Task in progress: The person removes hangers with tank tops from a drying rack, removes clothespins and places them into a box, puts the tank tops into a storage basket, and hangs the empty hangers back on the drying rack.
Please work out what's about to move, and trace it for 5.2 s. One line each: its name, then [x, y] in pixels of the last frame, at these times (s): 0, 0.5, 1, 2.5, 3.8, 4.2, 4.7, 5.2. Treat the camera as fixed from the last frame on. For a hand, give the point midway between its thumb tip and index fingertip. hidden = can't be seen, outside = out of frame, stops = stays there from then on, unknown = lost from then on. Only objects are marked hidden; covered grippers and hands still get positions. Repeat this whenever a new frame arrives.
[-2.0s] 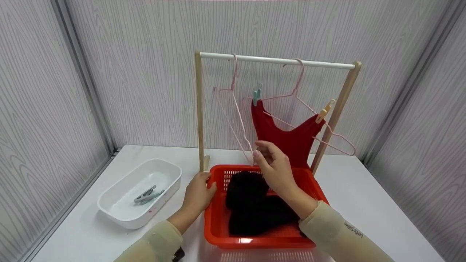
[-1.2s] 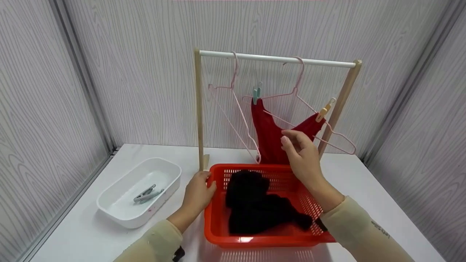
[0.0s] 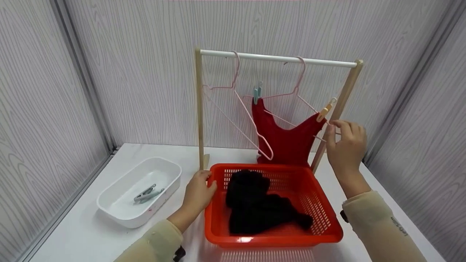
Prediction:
pink wire hanger: [297, 109] [297, 109] [298, 109] [294, 122] [291, 134] stops
red tank top: [288, 143] [288, 143] [288, 143] [286, 151] [282, 157] stops
teal clothespin: [257, 94] [257, 94] [256, 94] [253, 101] [247, 115] stops
orange clothespin: [326, 111] [326, 110] [328, 110] [333, 130] [331, 142] stops
left hand: [211, 173] [211, 173] [211, 174] [211, 173] [239, 144] [241, 141] [250, 138] [250, 135]
right hand: [329, 121] [329, 123] [331, 124] [332, 141] [331, 152] stops

